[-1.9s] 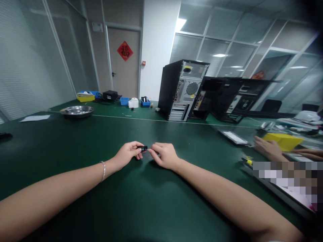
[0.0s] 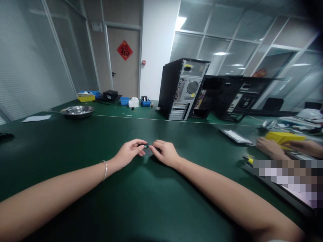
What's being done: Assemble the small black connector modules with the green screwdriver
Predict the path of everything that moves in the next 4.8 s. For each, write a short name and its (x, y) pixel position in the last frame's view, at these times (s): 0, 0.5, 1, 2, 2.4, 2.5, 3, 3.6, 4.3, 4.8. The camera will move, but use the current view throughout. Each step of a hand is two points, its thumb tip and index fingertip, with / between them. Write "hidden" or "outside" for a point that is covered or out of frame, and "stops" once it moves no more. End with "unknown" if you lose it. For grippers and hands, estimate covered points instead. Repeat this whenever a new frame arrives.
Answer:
small black connector module: (143, 146) (144, 147) (144, 147) (144, 148) (142, 144) (140, 144) (138, 140) (136, 139) (138, 143) (139, 145)
left hand: (145, 146)/(147, 144) (145, 147)/(147, 145) (145, 149)/(147, 145) (146, 149)/(148, 146) (144, 148)/(143, 143) (144, 146)/(142, 143) (142, 139)/(138, 138) (139, 141)/(138, 139) (139, 143)/(143, 141) (139, 144)/(144, 143)
right hand: (150, 147)/(154, 153) (150, 148)/(154, 154) (150, 148)/(155, 154) (150, 148)/(153, 155) (150, 147)/(152, 153) (150, 148)/(150, 150) (152, 148)/(152, 148) (154, 149)/(153, 144) (152, 149)/(146, 144) (151, 151)/(144, 147)

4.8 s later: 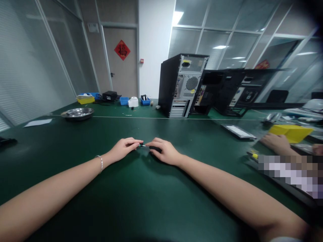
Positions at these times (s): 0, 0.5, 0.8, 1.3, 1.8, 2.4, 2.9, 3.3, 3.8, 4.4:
small black connector module: (139, 145) (139, 147) (139, 147) (140, 148) (139, 148) (139, 151) (139, 152) (137, 151) (140, 148) (143, 152)
left hand: (139, 144)/(144, 143) (139, 146)/(144, 145) (139, 146)/(144, 145) (139, 148)/(143, 146) (139, 146)/(143, 145) (141, 148)/(141, 147) (145, 160)/(143, 151) (142, 156)/(143, 147) (143, 154)/(142, 145) (148, 160)/(146, 149)

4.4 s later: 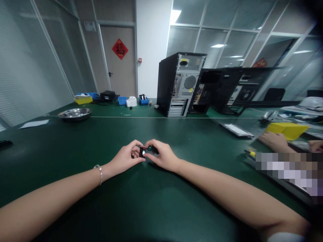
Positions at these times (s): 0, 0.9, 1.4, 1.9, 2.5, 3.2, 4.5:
small black connector module: (141, 152) (141, 152) (140, 150) (140, 149) (138, 145) (136, 145) (136, 143)
tiny green circuit board insert: (144, 152) (142, 151) (140, 147) (140, 146) (140, 143) (137, 144) hidden
left hand: (146, 160)/(144, 149) (144, 151)/(143, 145) (143, 152)/(144, 146) (143, 152)/(144, 146) (140, 144)/(142, 140) (140, 147)/(142, 142) (136, 141)/(140, 138)
right hand: (145, 154)/(145, 149) (147, 152)/(144, 148) (149, 148)/(148, 146) (149, 149)/(146, 147) (148, 147)/(145, 140) (148, 149)/(142, 144) (147, 152)/(141, 148)

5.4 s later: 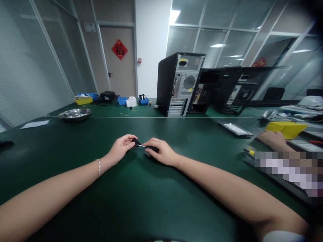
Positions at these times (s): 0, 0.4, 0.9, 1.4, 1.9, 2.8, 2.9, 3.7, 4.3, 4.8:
left hand: (137, 143)/(137, 139) (136, 140)/(136, 137) (137, 142)/(136, 139) (139, 143)/(140, 142) (138, 144)/(140, 142) (138, 143)/(138, 140) (137, 142)/(135, 138) (140, 143)/(143, 140) stops

